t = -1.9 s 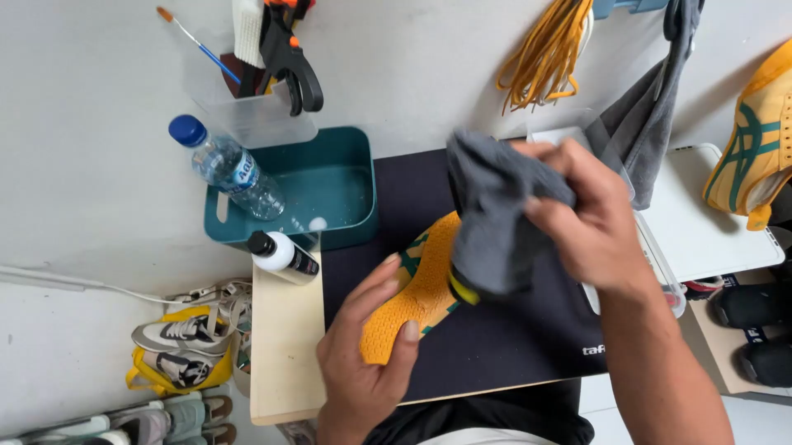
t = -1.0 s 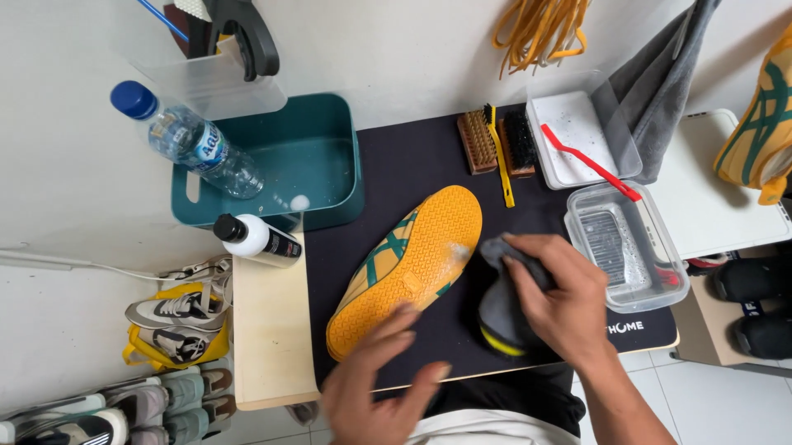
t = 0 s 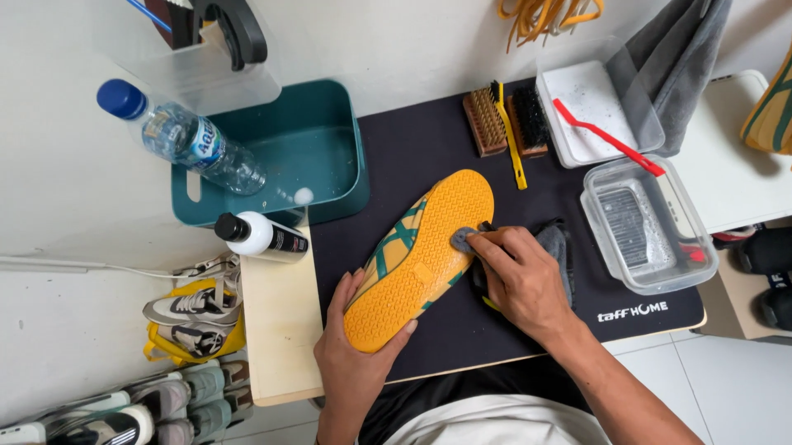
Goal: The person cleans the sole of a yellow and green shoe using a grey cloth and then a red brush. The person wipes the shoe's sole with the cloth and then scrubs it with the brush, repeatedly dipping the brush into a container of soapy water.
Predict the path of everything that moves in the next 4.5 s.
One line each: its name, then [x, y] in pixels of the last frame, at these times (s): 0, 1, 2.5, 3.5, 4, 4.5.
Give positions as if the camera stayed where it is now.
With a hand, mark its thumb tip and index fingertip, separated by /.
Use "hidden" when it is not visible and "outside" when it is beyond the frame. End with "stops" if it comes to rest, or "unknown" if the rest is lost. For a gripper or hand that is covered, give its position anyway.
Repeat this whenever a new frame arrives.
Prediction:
grey and yellow cloth: [526, 266] [517, 302] [531, 309] [505, 319] [504, 313] [493, 315]
right hand: [479, 250]/[471, 235] [440, 300]/[425, 287] [539, 309]/[566, 319] [482, 267]/[474, 251] [459, 291]/[441, 277] [464, 265]/[465, 247]

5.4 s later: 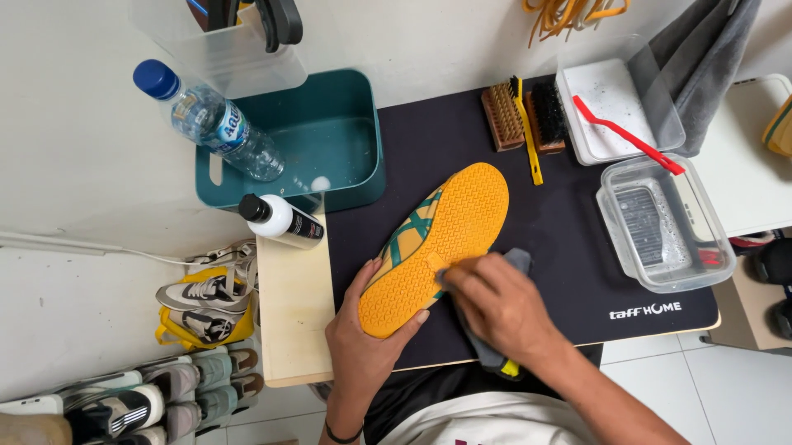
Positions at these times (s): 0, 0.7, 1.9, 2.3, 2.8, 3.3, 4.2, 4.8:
grey and yellow cloth: [493, 319] [472, 318] [478, 302] [487, 296] [486, 298] [481, 309] [492, 297] [478, 307]
right hand: [445, 285]/[449, 270] [430, 272]/[435, 261] [444, 256]/[446, 244] [452, 258]/[451, 244] [467, 247]/[469, 238] [463, 268]/[465, 253] [480, 240]/[486, 232] [444, 277]/[451, 267]

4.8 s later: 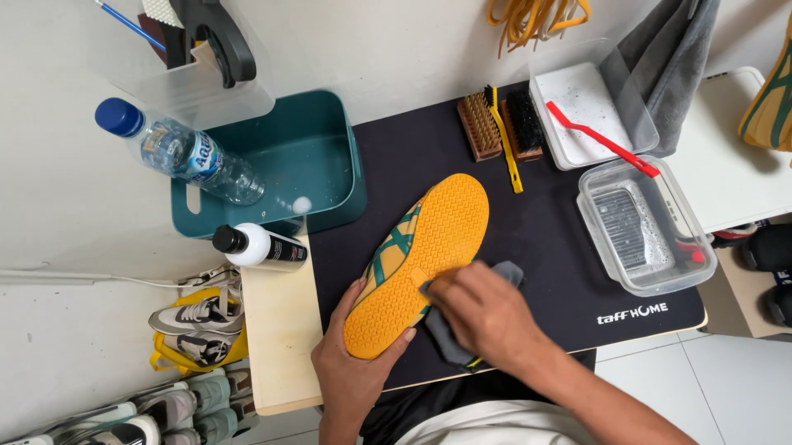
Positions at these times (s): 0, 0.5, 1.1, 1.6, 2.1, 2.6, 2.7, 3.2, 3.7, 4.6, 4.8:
grey and yellow cloth: [460, 324] [471, 304] [466, 299] [476, 286] [469, 292] [464, 297] [467, 300] [452, 334] [458, 312] [445, 328] [469, 308]
right hand: [425, 296]/[431, 284] [461, 248]/[467, 242] [433, 247]/[435, 240] [443, 235]/[433, 232] [438, 248]/[419, 252] [410, 268]/[411, 261] [426, 287]/[424, 280] [425, 305]/[432, 294] [441, 261]/[447, 257] [414, 307]/[411, 296] [463, 256]/[462, 254]

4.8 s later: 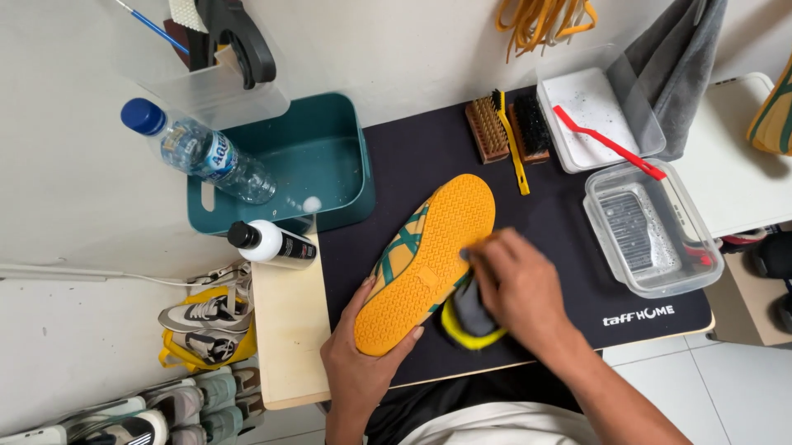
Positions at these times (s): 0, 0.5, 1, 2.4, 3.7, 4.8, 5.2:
yellow and green shoe: [426, 263] [424, 262] [421, 268] [440, 280] [444, 278] [445, 268] [443, 270]
grey and yellow cloth: [475, 307] [466, 319] [530, 234] [424, 149] stops
red brush: [609, 142] [609, 142] [609, 142] [591, 136] [607, 113] [609, 142] [611, 158]
left hand: [420, 332]/[365, 281] [419, 329]/[366, 281] [416, 335]/[366, 284] [376, 269]/[399, 249] [448, 231]/[461, 204] [441, 227]/[451, 203] [441, 228]/[452, 205]
right hand: [470, 255]/[469, 253] [438, 289]/[443, 281] [561, 169]/[560, 167] [605, 141]/[599, 135] [629, 119]/[617, 124] [620, 150]/[612, 141] [630, 174]/[620, 166]

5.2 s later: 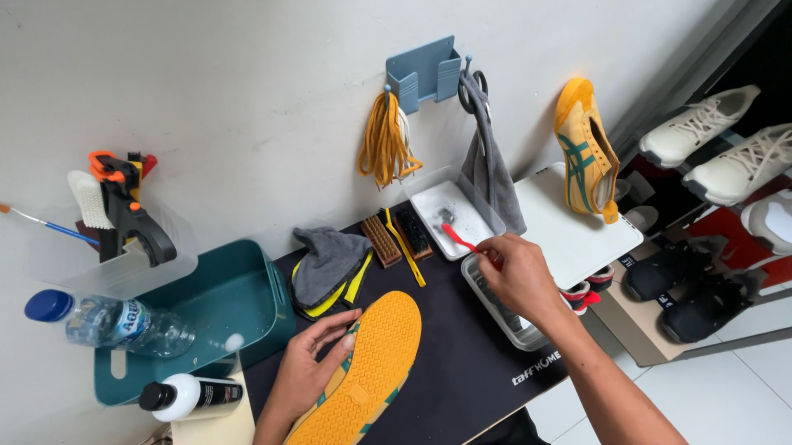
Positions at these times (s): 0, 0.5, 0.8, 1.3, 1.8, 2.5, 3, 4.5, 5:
red brush: [471, 247] [478, 245] [482, 251] [531, 261] [528, 299] [538, 289] [520, 295] [534, 295] [527, 291]
left hand: [352, 336]/[360, 313] [352, 337]/[358, 313] [352, 337]/[357, 313] [351, 337]/[358, 312] [353, 336]/[359, 312] [352, 338]/[358, 314] [353, 338]/[358, 312] [350, 339]/[356, 314] [329, 338]/[343, 315]
right hand: [484, 258]/[476, 253] [493, 260]/[489, 250] [492, 263]/[486, 253] [545, 279]/[534, 265] [547, 310]/[532, 302] [554, 297]/[542, 293] [535, 306]/[523, 295] [546, 300]/[534, 296] [538, 302]/[532, 290]

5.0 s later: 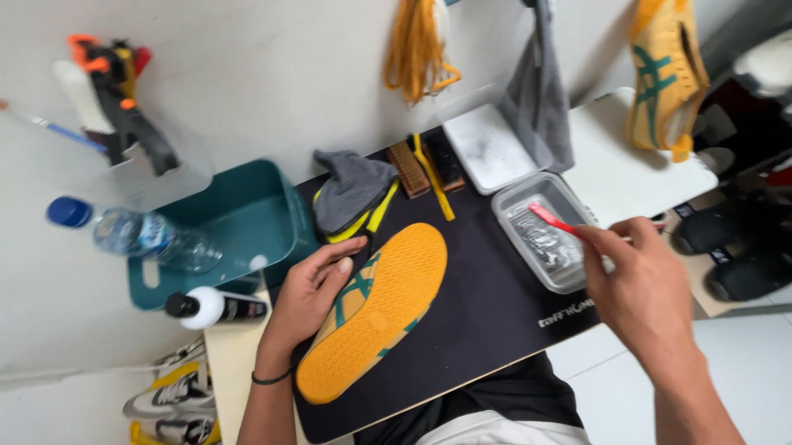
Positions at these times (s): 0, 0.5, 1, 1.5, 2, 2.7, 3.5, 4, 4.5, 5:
red brush: [572, 230] [574, 222] [421, 269] [403, 277] [415, 259] [427, 252] [430, 250] [435, 263] [432, 273] [430, 279]
left hand: [349, 264]/[364, 242] [358, 364]/[328, 297] [367, 378]/[313, 322] [366, 374]/[323, 330] stops
right hand: [582, 243]/[578, 229] [598, 230]/[583, 216] [399, 274]/[431, 266] [376, 289]/[410, 274] [388, 263]/[419, 261] [403, 258]/[435, 254] [405, 256]/[434, 251] [412, 254]/[446, 271] [409, 263]/[440, 283] [403, 267]/[434, 287]

